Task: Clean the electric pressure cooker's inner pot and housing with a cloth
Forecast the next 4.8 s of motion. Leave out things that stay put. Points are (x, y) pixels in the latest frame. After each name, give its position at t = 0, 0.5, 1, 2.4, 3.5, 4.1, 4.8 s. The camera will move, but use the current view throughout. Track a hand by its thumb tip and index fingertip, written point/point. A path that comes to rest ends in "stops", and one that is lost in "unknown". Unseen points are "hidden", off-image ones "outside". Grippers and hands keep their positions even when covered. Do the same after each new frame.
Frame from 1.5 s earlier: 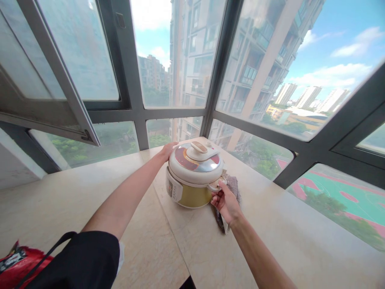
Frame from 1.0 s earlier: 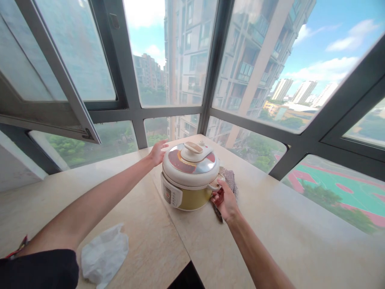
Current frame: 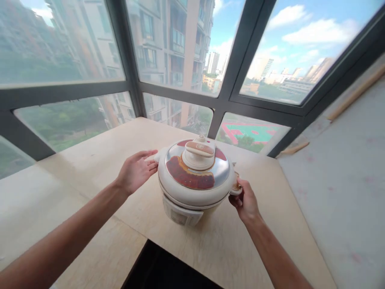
gold and white pressure cooker housing: (191, 207) (191, 216) (196, 219) stops
white and maroon cooker lid: (196, 167) (201, 173) (201, 176) (200, 177) (207, 179) stops
left hand: (151, 153)/(157, 151) (171, 163)/(169, 157) (164, 159)/(153, 152) (170, 156)/(174, 154) unknown
right hand: (237, 180)/(238, 192) (247, 185)/(248, 203) (250, 185)/(245, 201) (199, 157)/(206, 148) (194, 155)/(208, 155) (194, 158)/(206, 153) (197, 158)/(207, 154)

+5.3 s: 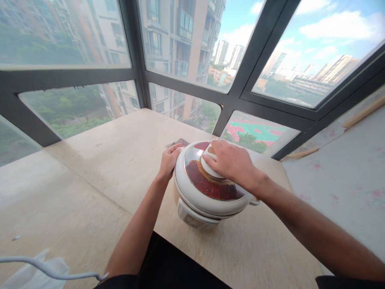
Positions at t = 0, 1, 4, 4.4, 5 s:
white and maroon cooker lid: (214, 175) (215, 175) hidden (281, 182) (267, 185)

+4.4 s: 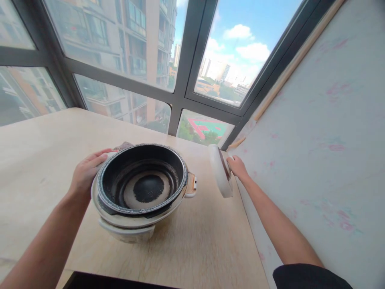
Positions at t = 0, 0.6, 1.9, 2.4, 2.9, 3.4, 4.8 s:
white and maroon cooker lid: (221, 170) (213, 176) (211, 173) (209, 171) (210, 170) (213, 174) (213, 174)
left hand: (111, 156)/(112, 151) (112, 157)/(113, 151) (111, 157)/(113, 152) (113, 155)/(114, 151) (110, 156)/(109, 150) (109, 154)/(108, 149) (99, 162)/(100, 165)
right hand: (227, 158)/(227, 161) (216, 163)/(219, 163) (211, 161)/(216, 160) (209, 158)/(213, 157) (209, 166)/(213, 157) (185, 174)/(186, 166) (184, 163)/(182, 163)

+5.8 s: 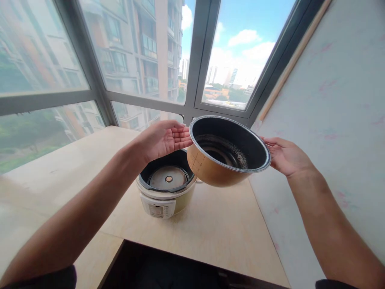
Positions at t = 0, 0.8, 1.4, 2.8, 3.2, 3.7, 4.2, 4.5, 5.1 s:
black-lined inner pot: (227, 151) (243, 207) (224, 208) (231, 205) stops
beige and brown patterned cloth: (148, 154) (148, 154) (148, 154) (148, 154) (148, 154) (154, 158) (139, 153) (110, 150) (103, 209)
left hand: (183, 128)/(189, 127) (226, 208)/(222, 203) (208, 212)/(205, 205) (127, 176)/(129, 172) (143, 160)/(138, 150) (163, 160)/(162, 150) (135, 154)/(131, 151) (104, 152)/(95, 150) (96, 203)/(95, 202)
right hand: (261, 141)/(256, 138) (264, 197)/(265, 196) (244, 193)/(244, 190) (172, 236)/(168, 241) (170, 231)/(168, 235) unknown

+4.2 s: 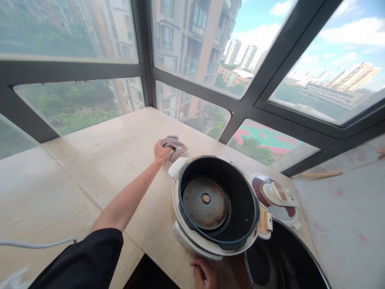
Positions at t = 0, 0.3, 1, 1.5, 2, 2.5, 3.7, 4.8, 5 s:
beige and brown patterned cloth: (174, 147) (149, 144) (118, 250) outside (113, 236) (60, 249) (82, 250) outside hidden
left hand: (171, 147)/(167, 143) (144, 143)/(136, 138) (127, 212)/(125, 203) (105, 232)/(116, 228) (104, 211)/(103, 219) (56, 217)/(53, 225) (55, 171)/(81, 170) outside outside
right hand: (195, 263)/(189, 266) (197, 274)/(191, 280) (149, 259)/(148, 242) (131, 252)/(156, 206) (146, 183)/(147, 176) (147, 148)/(150, 143) (137, 193)/(125, 203) (137, 185)/(142, 195) (144, 154)/(144, 165)

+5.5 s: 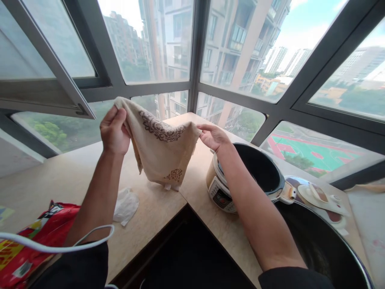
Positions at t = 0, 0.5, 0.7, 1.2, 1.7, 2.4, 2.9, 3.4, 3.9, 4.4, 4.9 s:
beige and brown patterned cloth: (161, 147) (170, 147) (176, 147) (181, 144) (181, 139) (178, 169) (182, 170) (182, 157) (183, 156) (187, 159) (190, 170)
left hand: (127, 112)/(122, 103) (133, 117)/(127, 107) (134, 118)/(130, 115) (140, 114)/(133, 118) (146, 117)/(135, 102) (171, 146)/(165, 148) (191, 153)/(182, 140) (176, 132)/(170, 127) (161, 129)/(155, 128) (167, 127)/(170, 131) (187, 165)/(186, 162)
right hand: (197, 127)/(199, 121) (208, 123)/(207, 118) (208, 119)/(209, 122) (222, 126)/(221, 129) (220, 118)/(223, 123) (186, 142)/(190, 144) (179, 136)/(184, 145) (194, 148)/(190, 134) (198, 134)/(201, 140) (199, 123)/(196, 129) (203, 137)/(204, 142)

